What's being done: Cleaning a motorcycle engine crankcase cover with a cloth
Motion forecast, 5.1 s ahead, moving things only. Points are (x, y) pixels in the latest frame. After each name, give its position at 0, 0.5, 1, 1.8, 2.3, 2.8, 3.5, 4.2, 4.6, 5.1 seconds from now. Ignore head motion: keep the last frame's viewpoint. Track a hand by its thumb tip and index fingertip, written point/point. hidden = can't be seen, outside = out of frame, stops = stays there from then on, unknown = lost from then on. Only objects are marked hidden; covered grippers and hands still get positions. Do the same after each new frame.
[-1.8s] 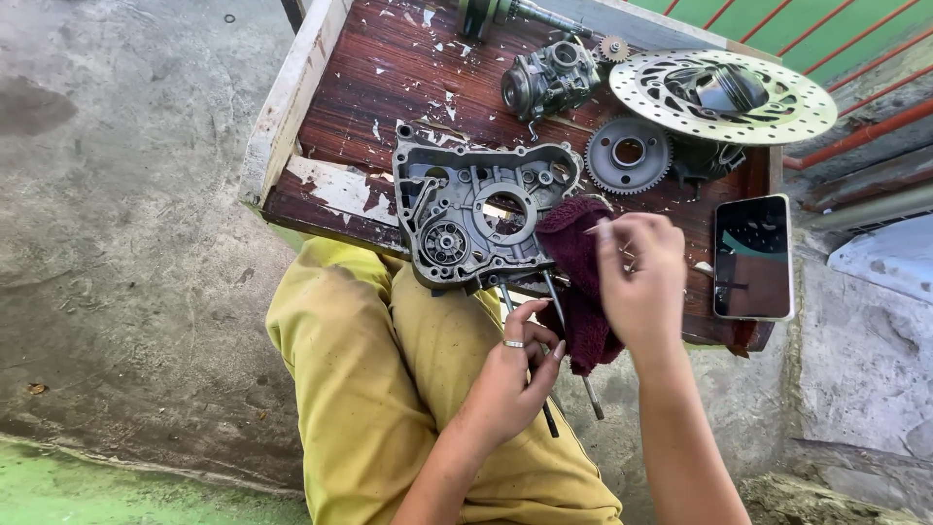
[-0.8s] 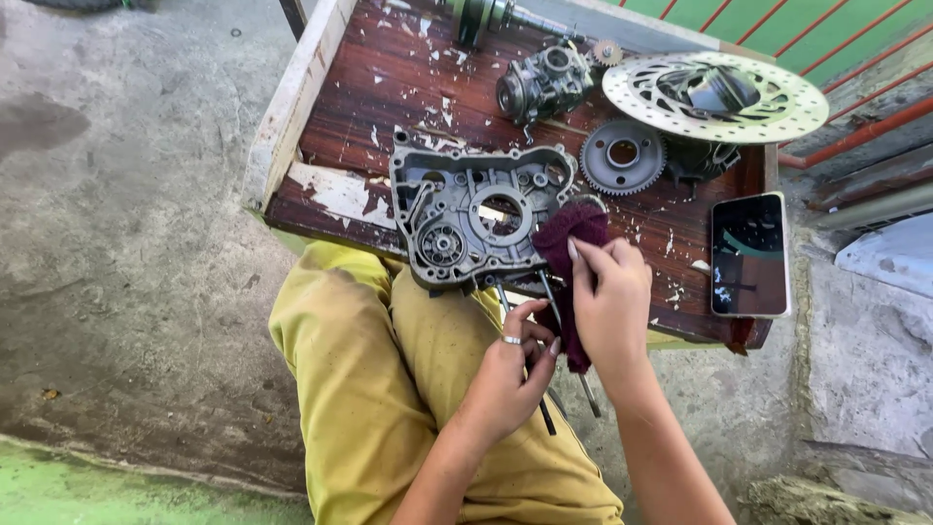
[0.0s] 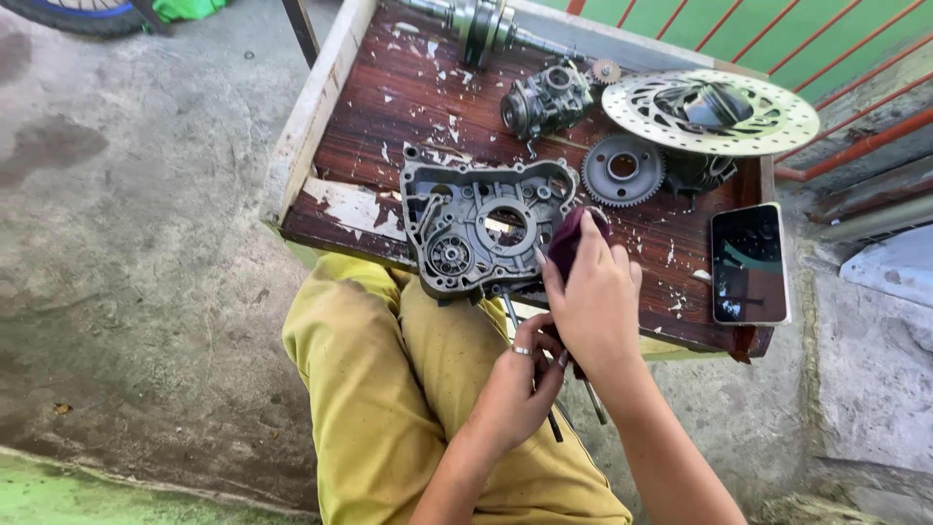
maroon cloth: (569, 245) (566, 252) (560, 243) (657, 298) (721, 289) (667, 293) (614, 248) (589, 265) (591, 259) (597, 254)
left hand: (558, 367)/(556, 321) (560, 367)/(556, 324) (556, 367)/(554, 325) (549, 366)/(557, 336) (518, 362)/(507, 329) (515, 359)/(506, 331) (489, 361)/(482, 330) (504, 363)/(482, 327) stops
right hand: (541, 261)/(587, 216) (547, 241)/(602, 203) (524, 250)/(579, 219) (757, 265)/(728, 267) (888, 280)/(901, 274) (760, 274)/(752, 258) (566, 270)/(568, 238) (554, 284)/(570, 235) (544, 304)/(561, 234) (518, 326)/(540, 241)

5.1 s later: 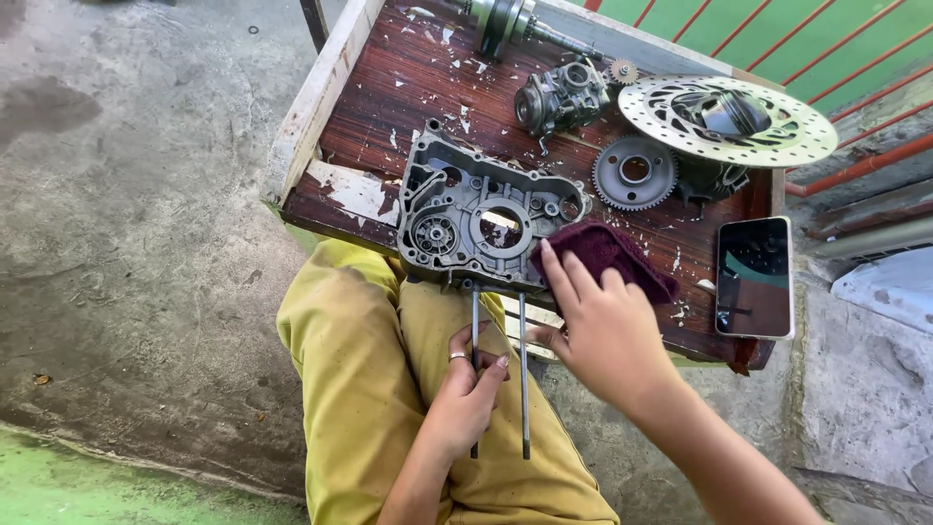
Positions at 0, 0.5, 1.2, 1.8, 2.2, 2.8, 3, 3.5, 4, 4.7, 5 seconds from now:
maroon cloth: (606, 260) (593, 272) (584, 264) (593, 275) (597, 271) (595, 270) (596, 262) (584, 256) (590, 259) (601, 271) (598, 269)
right hand: (521, 327)/(548, 242) (565, 340)/(558, 251) (551, 320)/(543, 232) (562, 313)/(581, 247) (542, 312)/(560, 242) (521, 327)/(564, 247) (517, 299)/(568, 222) (517, 291)/(551, 216) (525, 298)/(557, 230) (517, 287)/(559, 227) (526, 286)/(562, 228)

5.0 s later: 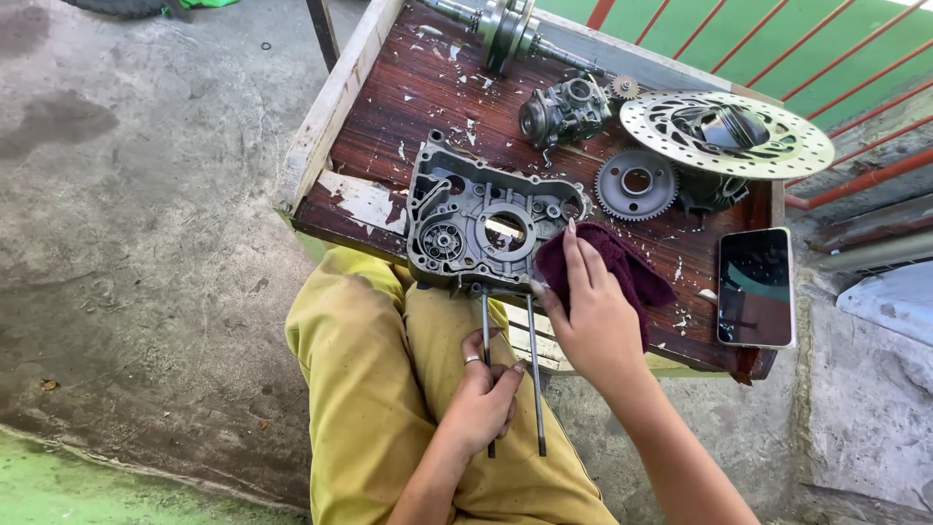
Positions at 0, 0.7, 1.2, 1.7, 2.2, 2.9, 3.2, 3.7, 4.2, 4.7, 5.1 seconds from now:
maroon cloth: (609, 268) (607, 263) (610, 274) (611, 269) (591, 306) (666, 296) (701, 324) (601, 350) (598, 404) (597, 351) (511, 329)
left hand: (516, 366)/(494, 334) (515, 363)/(494, 330) (517, 364)/(494, 333) (518, 364)/(492, 334) (516, 365)/(493, 333) (502, 369)/(478, 333) (488, 360)/(461, 320) (557, 377)/(552, 338) (566, 435)/(589, 339) (551, 365)/(545, 327) (449, 312)/(424, 290)
right hand: (538, 286)/(573, 228) (540, 289)/(574, 231) (537, 328)/(568, 256) (545, 293)/(592, 239) (589, 258)/(582, 244) (755, 284)/(749, 283) (813, 323)/(808, 317) (661, 357)/(646, 329) (643, 390)/(616, 379) (650, 393)/(614, 328) (601, 334)/(588, 326)

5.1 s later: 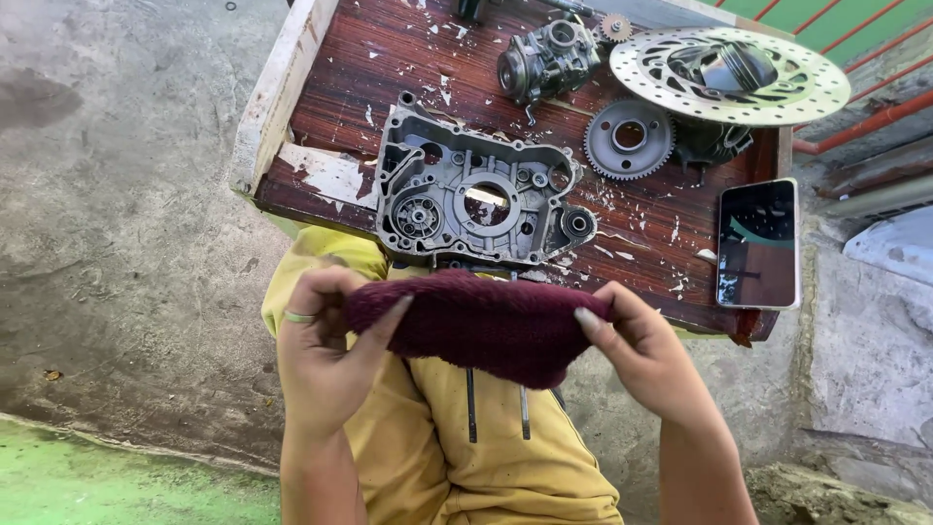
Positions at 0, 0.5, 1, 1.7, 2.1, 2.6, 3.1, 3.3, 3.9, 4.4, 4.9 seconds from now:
maroon cloth: (481, 327) (487, 352) (478, 360) (574, 404) (557, 434) (596, 356) (570, 266) (557, 265) (570, 288) (565, 305) (624, 288)
left hand: (406, 316)/(373, 295) (393, 364)/(370, 300) (358, 341)/(349, 309) (532, 401)/(528, 387) (532, 396)/(531, 359) (537, 396)/(545, 348) (546, 399)/(537, 339) (538, 390)/(533, 334) (523, 393)/(529, 330) (526, 394)/(530, 326) (527, 394)/(536, 321)
right hand: (584, 323)/(571, 314) (603, 310)/(590, 309) (581, 358)/(586, 307) (645, 377)/(622, 332) (611, 465)/(572, 420) (567, 367)/(580, 331) (572, 295)/(576, 263) (561, 292)/(565, 265) (580, 252)/(574, 224) (571, 275)/(576, 258) (634, 276)/(622, 232)

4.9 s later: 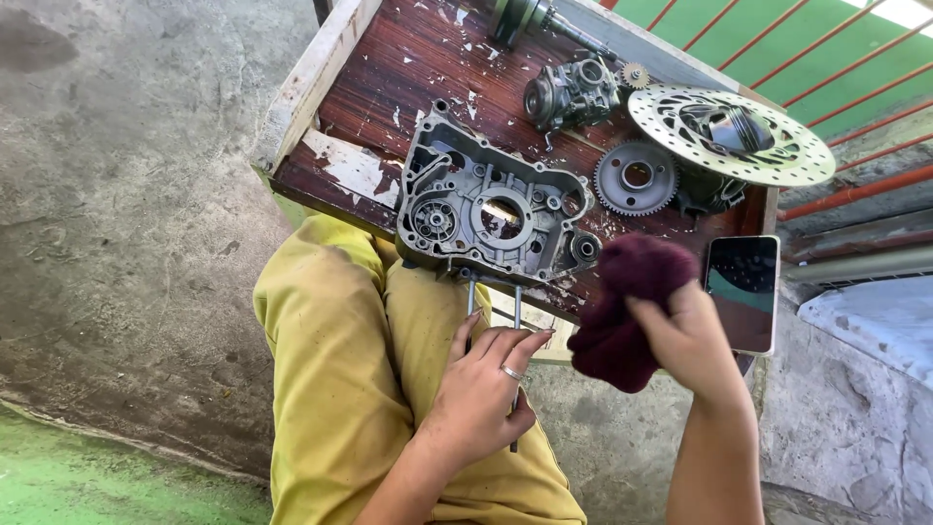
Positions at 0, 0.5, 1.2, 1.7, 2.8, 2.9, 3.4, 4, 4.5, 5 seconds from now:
maroon cloth: (630, 309) (571, 281) (571, 297) (559, 275) (561, 305) (560, 286) (558, 273) (580, 328) (591, 320) (580, 324)
left hand: (523, 401)/(543, 330) (520, 405)/(540, 328) (523, 404)/(539, 329) (521, 407)/(533, 340) (521, 410)/(536, 345) (523, 409)/(530, 349) (521, 411)/(530, 345) (511, 418)/(534, 342) (507, 417)/(537, 343) (505, 420)/(544, 343)
right hand: (638, 300)/(631, 259) (572, 308)/(579, 286) (572, 309)/(582, 291) (551, 315)/(563, 295) (561, 318)/(570, 306) (545, 316)/(560, 300) (539, 296)/(559, 276) (570, 353)/(574, 312) (581, 360)/(585, 327) (565, 358)/(576, 325)

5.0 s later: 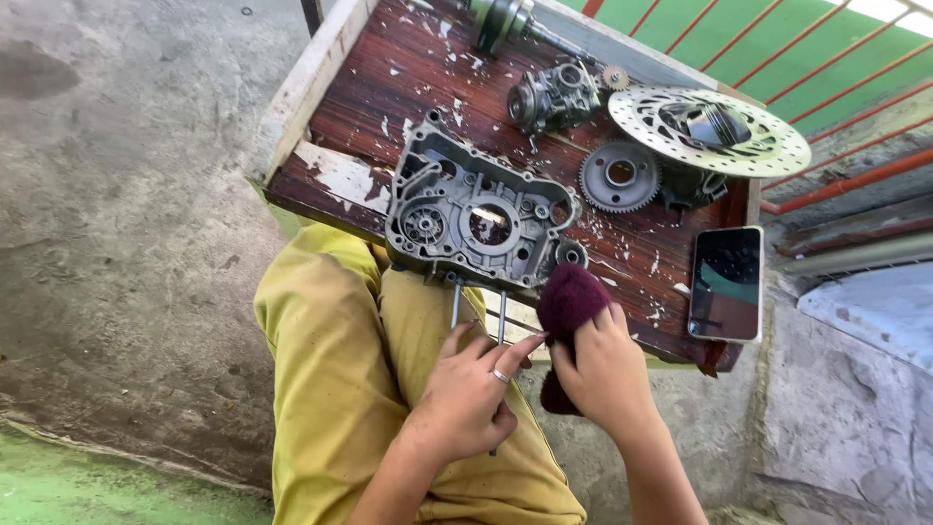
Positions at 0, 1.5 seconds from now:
maroon cloth: (570, 314) (577, 295)
right hand: (558, 348)/(567, 316) (575, 320)/(571, 281)

